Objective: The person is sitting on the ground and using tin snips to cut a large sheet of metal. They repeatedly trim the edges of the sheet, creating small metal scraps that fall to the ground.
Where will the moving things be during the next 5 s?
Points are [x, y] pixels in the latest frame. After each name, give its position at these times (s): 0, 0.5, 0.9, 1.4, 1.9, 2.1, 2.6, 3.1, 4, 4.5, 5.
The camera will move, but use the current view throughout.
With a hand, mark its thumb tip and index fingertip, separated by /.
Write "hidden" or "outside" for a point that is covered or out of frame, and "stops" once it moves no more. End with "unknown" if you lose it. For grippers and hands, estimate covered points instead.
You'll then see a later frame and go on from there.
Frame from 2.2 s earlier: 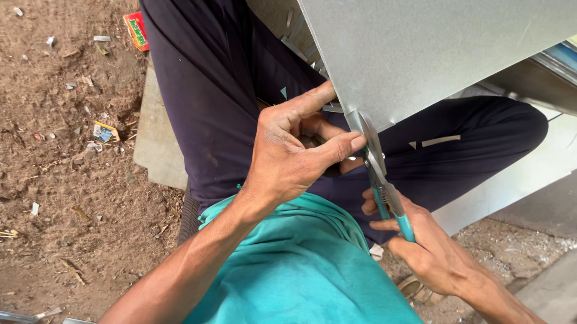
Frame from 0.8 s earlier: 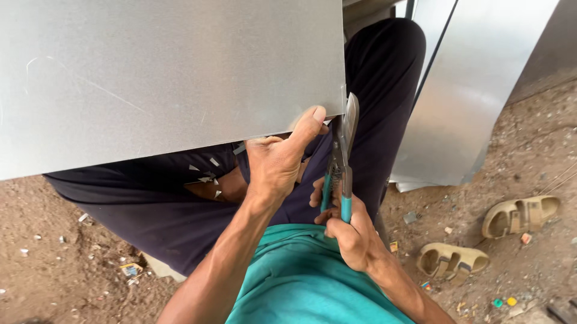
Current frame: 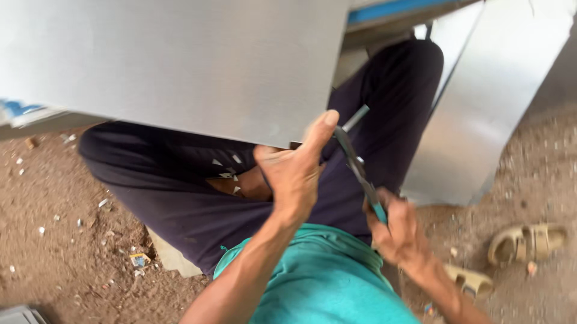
tin snips with teal handles: [362, 178] [338, 186] [323, 178] [331, 179] [332, 175] [323, 171] [311, 177] [251, 174] [303, 169] [315, 174] [330, 167]
rectangular silver metal sheet: [180, 63] [186, 14] [251, 25] [446, 78] [472, 94] stops
rectangular silver metal sheet: hidden hidden [410, 27] [410, 27] [410, 27] [410, 27] outside [93, 75] [127, 108] [171, 119] [132, 119]
left hand: [325, 123]/[313, 125] [352, 124]/[360, 92] [132, 123]/[163, 110] [476, 192]/[469, 182] [515, 272]/[509, 253] [214, 53]/[181, 25] [112, 155]/[95, 150] [151, 158]/[155, 138] [228, 132]/[238, 159] [264, 139]/[277, 132] [236, 129]/[237, 129]
right hand: [377, 216]/[373, 216] [337, 225]/[329, 219] [327, 224]/[317, 220] [333, 222]/[324, 216] [330, 225]/[319, 221] [325, 218]/[313, 215] [322, 228]/[313, 222] [272, 231]/[261, 212] [305, 235]/[290, 207] [311, 240]/[299, 199] [349, 205]/[356, 195]

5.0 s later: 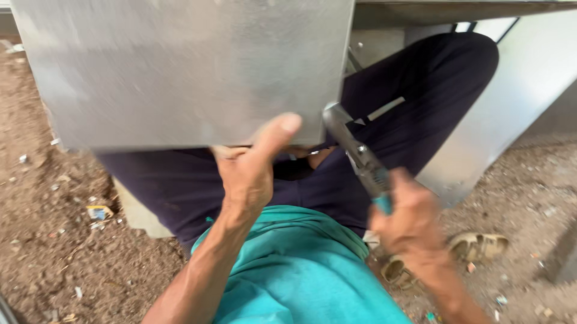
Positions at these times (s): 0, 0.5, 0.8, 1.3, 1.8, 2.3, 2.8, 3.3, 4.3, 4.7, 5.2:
tin snips with teal handles: [361, 157] [361, 168] [369, 162] [370, 152] [325, 186] [281, 159] [335, 152] [290, 180] [326, 182] [323, 173] [312, 118]
rectangular silver metal sheet: [189, 72] [156, 56] [265, 46] [264, 53] [163, 73] [161, 53] [194, 46] [233, 54] outside outside outside
left hand: [304, 106]/[295, 104] [306, 118]/[292, 112] [336, 101]/[332, 99] [367, 104]/[359, 99] [196, 106]/[196, 116] [176, 172]/[147, 119] [215, 166]/[225, 121] [176, 150]/[170, 129] [327, 169]/[314, 130] [148, 112]/[150, 87] [147, 124]/[137, 121]
right hand: [377, 200]/[385, 191] [349, 217]/[342, 213] [346, 229]/[331, 198] [353, 212]/[342, 199] [348, 236]/[326, 214] [323, 224]/[300, 185] [362, 206]/[355, 198] [310, 241]/[292, 213] [338, 217]/[331, 206] [343, 215]/[334, 212] [356, 170]/[335, 143]

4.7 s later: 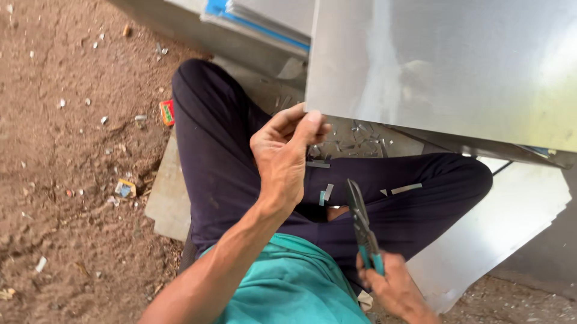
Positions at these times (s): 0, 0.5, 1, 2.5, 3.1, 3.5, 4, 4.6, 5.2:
tin snips with teal handles: [362, 229] [383, 178] [394, 191] [371, 225] [394, 247] [413, 238] [412, 237] [361, 213] [370, 224]
rectangular silver metal sheet: [446, 63] [395, 66] [384, 67] [436, 141] [426, 138] [393, 118] [377, 111] [370, 104] [374, 112]
left hand: [315, 119]/[316, 107] [308, 126]/[296, 122] [303, 125]/[291, 124] [365, 160]/[366, 158] [382, 116]/[370, 142] [445, 180]/[442, 181] [449, 171]/[444, 170] [323, 169]/[315, 167] [332, 176]/[302, 170]
right hand: [369, 274]/[360, 268] [411, 226]/[393, 203] [437, 219]/[434, 222] [358, 273]/[351, 259] [386, 290]/[374, 267] [387, 278]/[380, 258] [383, 279]/[373, 265] [373, 269]/[348, 232] [379, 265]/[370, 261]

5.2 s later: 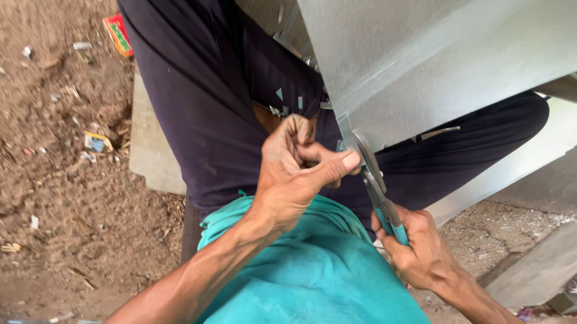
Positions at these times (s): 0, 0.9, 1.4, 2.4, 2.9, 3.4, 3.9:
tin snips with teal handles: [377, 189] [382, 208] [416, 182] [400, 193] [398, 176] [384, 202] [389, 185]
rectangular silver metal sheet: [424, 59] [436, 55] [383, 34] [374, 16] [366, 26] [358, 40] [387, 32]
left hand: [351, 155]/[307, 141] [347, 151]/[353, 118] [458, 152]/[447, 143] [456, 141]/[441, 130] [448, 145]/[436, 135] [349, 135]/[364, 111] [345, 154]/[343, 97]
right hand: [385, 236]/[375, 229] [372, 245]/[367, 243] [382, 231]/[376, 193] [380, 246]/[368, 203] [376, 227]/[364, 216] [379, 248]/[364, 226] [396, 238]/[378, 202]

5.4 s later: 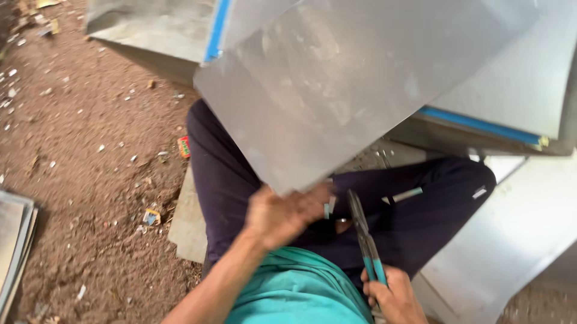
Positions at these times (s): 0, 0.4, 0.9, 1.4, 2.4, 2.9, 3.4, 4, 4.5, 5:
tin snips with teal handles: [365, 238] [364, 239] [374, 233] [373, 226] [352, 187] [373, 177] [414, 231] [379, 208] [384, 212] [415, 240]
rectangular silver metal sheet: [343, 72] [407, 115] [570, 258] [506, 209] stops
rectangular silver metal sheet: [505, 81] [505, 81] [505, 81] [412, 48] [334, 78] [322, 84] [335, 95] [391, 121] [390, 125] [348, 111]
left hand: [278, 177]/[311, 180] [373, 177]/[365, 160] [535, 299]/[517, 292] [344, 34]/[322, 4] [279, 156]/[283, 148] [274, 161]/[261, 162] [292, 113]/[309, 133] [329, 156]/[335, 151] [339, 101]/[333, 128] [413, 170]/[412, 169]
right hand: [370, 284]/[364, 282] [370, 278]/[362, 276] [372, 275]/[362, 274] [374, 267]/[366, 267] [373, 224]/[360, 208] [412, 190]/[416, 194] [413, 270]/[403, 269] [382, 253]/[373, 239] [398, 252]/[392, 251] [380, 278]/[373, 258]

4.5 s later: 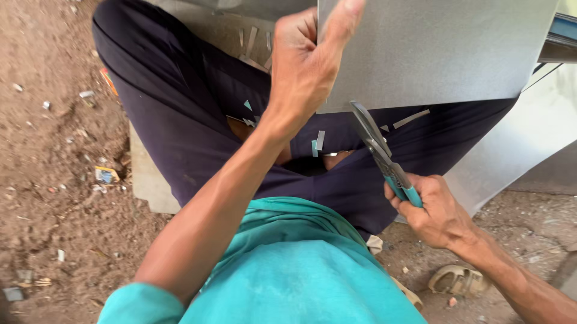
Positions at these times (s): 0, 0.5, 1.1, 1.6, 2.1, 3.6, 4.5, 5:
tin snips with teal handles: [385, 157] [416, 183] [422, 172] [382, 192] [371, 167] [419, 186] [403, 180] [393, 175]
rectangular silver metal sheet: [437, 54] [303, 21] [319, 24] [388, 45] [412, 42] [335, 24] outside outside
left hand: [354, 9]/[338, 59] [441, 113]/[433, 107] [462, 114]/[456, 105] [345, 101]/[325, 87] [336, 131]/[324, 74] [468, 145]/[461, 139] [442, 145]/[433, 125] [337, 77]/[355, 78]
right hand: [403, 205]/[395, 201] [383, 233]/[372, 209] [394, 218]/[385, 210] [387, 248]/[364, 211] [389, 232]/[362, 187] [391, 226]/[385, 197] [388, 215]/[382, 210] [371, 216]/[363, 209]

